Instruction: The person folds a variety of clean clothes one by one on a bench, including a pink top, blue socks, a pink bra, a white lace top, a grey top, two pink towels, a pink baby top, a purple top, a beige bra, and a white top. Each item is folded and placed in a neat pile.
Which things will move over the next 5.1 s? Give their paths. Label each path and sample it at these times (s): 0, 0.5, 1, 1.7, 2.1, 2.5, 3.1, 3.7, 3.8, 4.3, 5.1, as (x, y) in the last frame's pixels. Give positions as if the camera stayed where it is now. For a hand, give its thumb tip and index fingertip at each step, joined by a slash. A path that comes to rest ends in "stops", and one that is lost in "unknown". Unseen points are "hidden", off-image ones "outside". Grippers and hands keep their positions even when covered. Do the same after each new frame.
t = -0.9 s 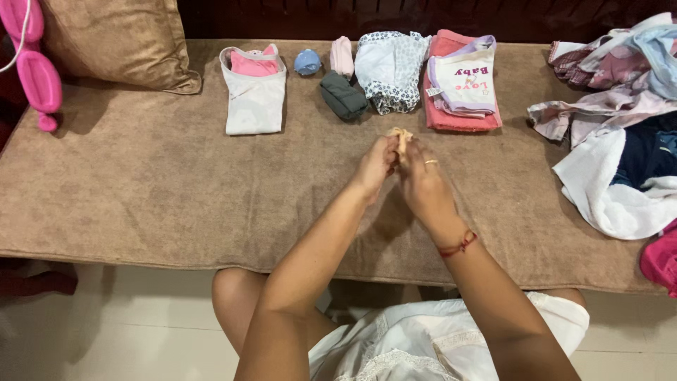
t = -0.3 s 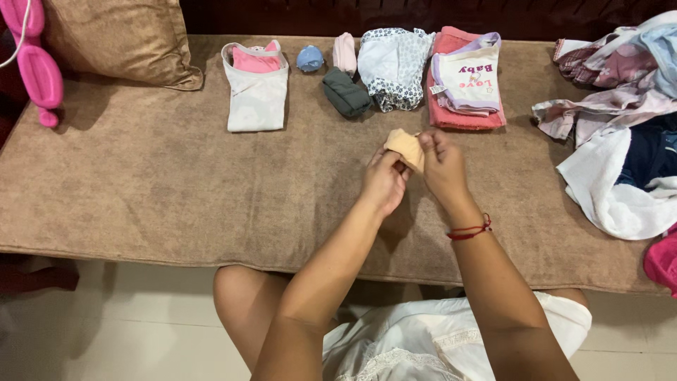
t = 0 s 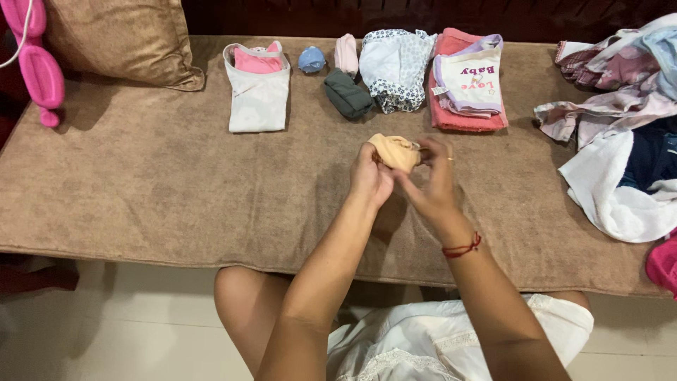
peach rolled socks: (396, 152) (399, 161) (411, 165) (393, 159) (391, 160) (367, 161) (305, 66) (328, 40) (332, 40) (333, 53) (333, 53)
white cloth: (613, 198) (613, 198) (613, 198) (613, 198) (613, 198) (613, 198) (613, 198) (613, 198) (613, 198) (613, 198) (598, 187)
left hand: (377, 143)/(390, 137) (364, 136)/(384, 138) (391, 147)/(391, 147) (379, 158)/(376, 152) (365, 144)/(374, 140) (343, 126)/(362, 135) (315, 74)/(293, 67) (335, 53)/(322, 46) (339, 51)/(325, 49) (451, 90)/(438, 80) (545, 178)/(553, 165)
right hand: (397, 168)/(416, 144) (430, 148)/(412, 147) (424, 156)/(398, 152) (401, 159)/(397, 159) (409, 153)/(408, 150) (391, 158)/(380, 156) (337, 116)/(349, 104) (346, 104)/(364, 92) (345, 102)/(365, 90) (446, 137)/(470, 116) (571, 184)/(599, 168)

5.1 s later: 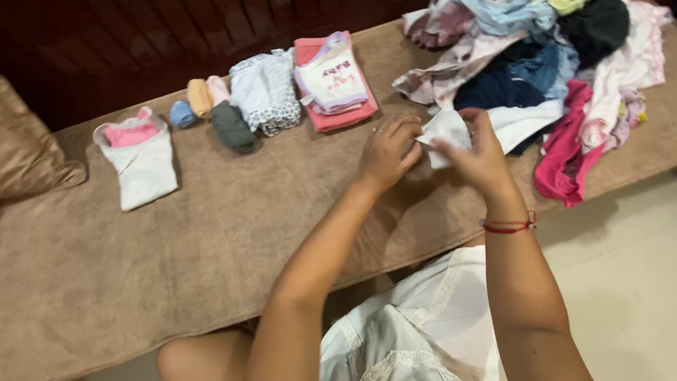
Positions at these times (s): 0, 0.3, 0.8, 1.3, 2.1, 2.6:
white cloth: (489, 129) (407, 156) (348, 158) (308, 44) (353, 184) (350, 197)
left hand: (416, 146)/(416, 133) (334, 146)/(333, 137) (205, 131)/(198, 123) (100, 140)/(94, 136) (222, 284)/(224, 276) (317, 194)/(316, 186)
right hand: (437, 143)/(455, 120) (399, 134)/(409, 123) (356, 148)/(362, 129) (455, 46)/(439, 23) (468, 196)/(463, 190) (346, 167)/(339, 166)

